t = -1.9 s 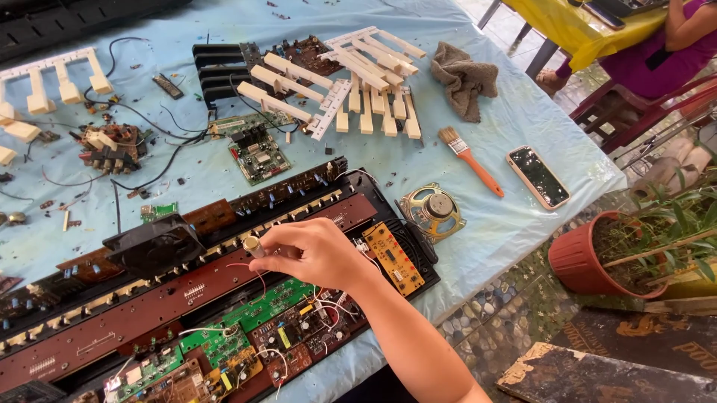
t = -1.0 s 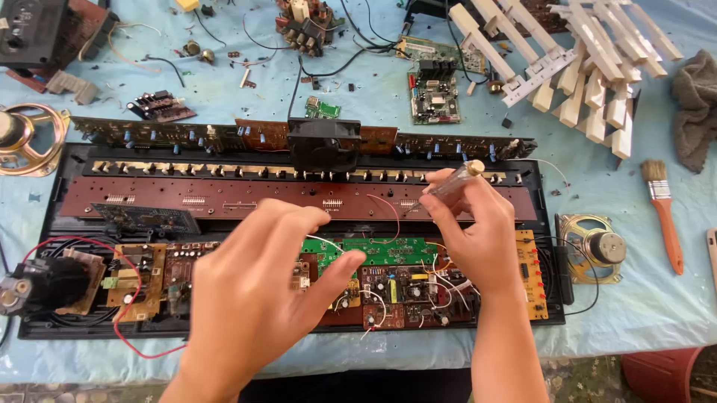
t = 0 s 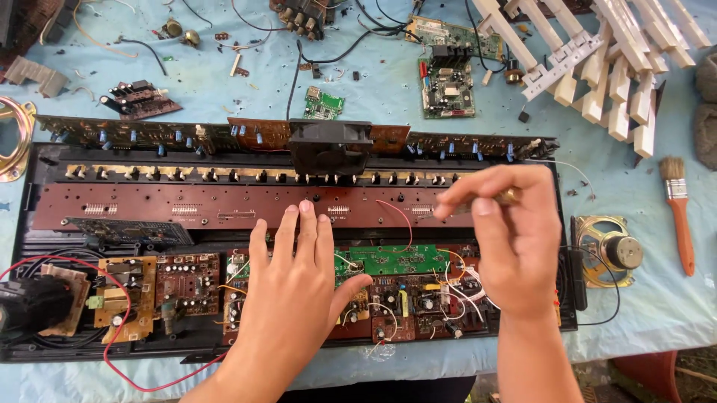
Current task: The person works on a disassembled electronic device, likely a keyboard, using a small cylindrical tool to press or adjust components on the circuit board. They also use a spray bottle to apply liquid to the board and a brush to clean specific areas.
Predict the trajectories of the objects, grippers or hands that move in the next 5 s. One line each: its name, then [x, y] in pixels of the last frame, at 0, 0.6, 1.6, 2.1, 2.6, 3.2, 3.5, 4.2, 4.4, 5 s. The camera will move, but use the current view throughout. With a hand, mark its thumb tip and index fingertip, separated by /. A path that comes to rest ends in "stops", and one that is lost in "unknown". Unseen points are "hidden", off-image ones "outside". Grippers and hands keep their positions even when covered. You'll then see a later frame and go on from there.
clear tester screwdriver with brass cap: [484, 204] hidden hidden hidden [449, 183] hidden hidden [471, 209] [470, 212] [472, 218]
right hand: [483, 195]/[484, 192] [502, 148]/[461, 178] [466, 145]/[455, 178] [490, 145]/[465, 181] [521, 144]/[489, 177] [514, 161]/[478, 197] [497, 163]/[469, 192] [501, 199]/[465, 227] [494, 204]/[460, 229] [498, 207]/[463, 234]

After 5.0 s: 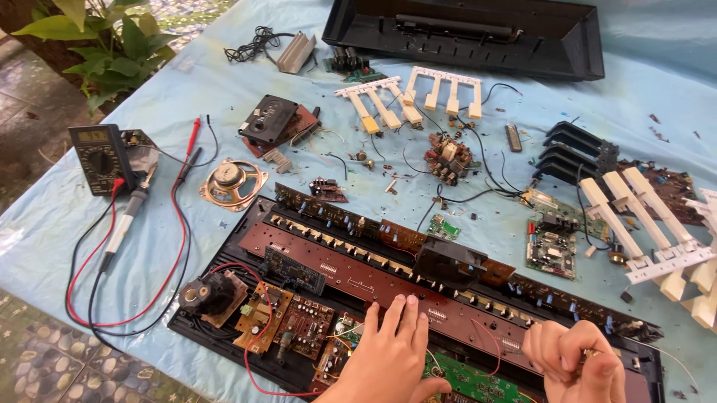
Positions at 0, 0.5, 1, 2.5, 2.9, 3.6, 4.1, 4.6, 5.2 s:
clear tester screwdriver with brass cap: [577, 354] [579, 354] [579, 353] [588, 353] [597, 353] [582, 331] [571, 330] [579, 354] outside
left hand: [451, 388]/[426, 314] [450, 387]/[424, 314] [450, 387]/[424, 315] [443, 390]/[420, 314] [444, 387]/[424, 312] [447, 384]/[432, 311] [446, 384]/[432, 311] [446, 386]/[431, 320] [436, 381]/[420, 315]
right hand: [604, 349]/[565, 368] [605, 351]/[566, 368] [604, 349]/[564, 367] [615, 363]/[572, 371] [627, 361]/[579, 369] [568, 331]/[570, 317] [560, 332]/[557, 316] [563, 356]/[563, 342] outside

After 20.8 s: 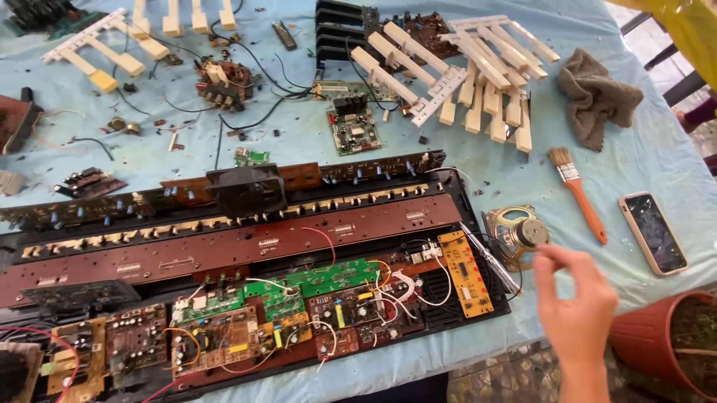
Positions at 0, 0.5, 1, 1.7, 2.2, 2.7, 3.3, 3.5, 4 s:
clear tester screwdriver with brass cap: [490, 257] [497, 256] [450, 230] [341, 169] [325, 165] [323, 167] [314, 180] [320, 186] [331, 179]
right hand: [542, 260]/[546, 251] [517, 274]/[527, 265] [555, 231]/[541, 218] [349, 172]/[359, 143] [323, 159]/[328, 136] [326, 167]/[331, 142] [313, 181]/[322, 156] [313, 188]/[325, 178] [318, 184]/[332, 183]

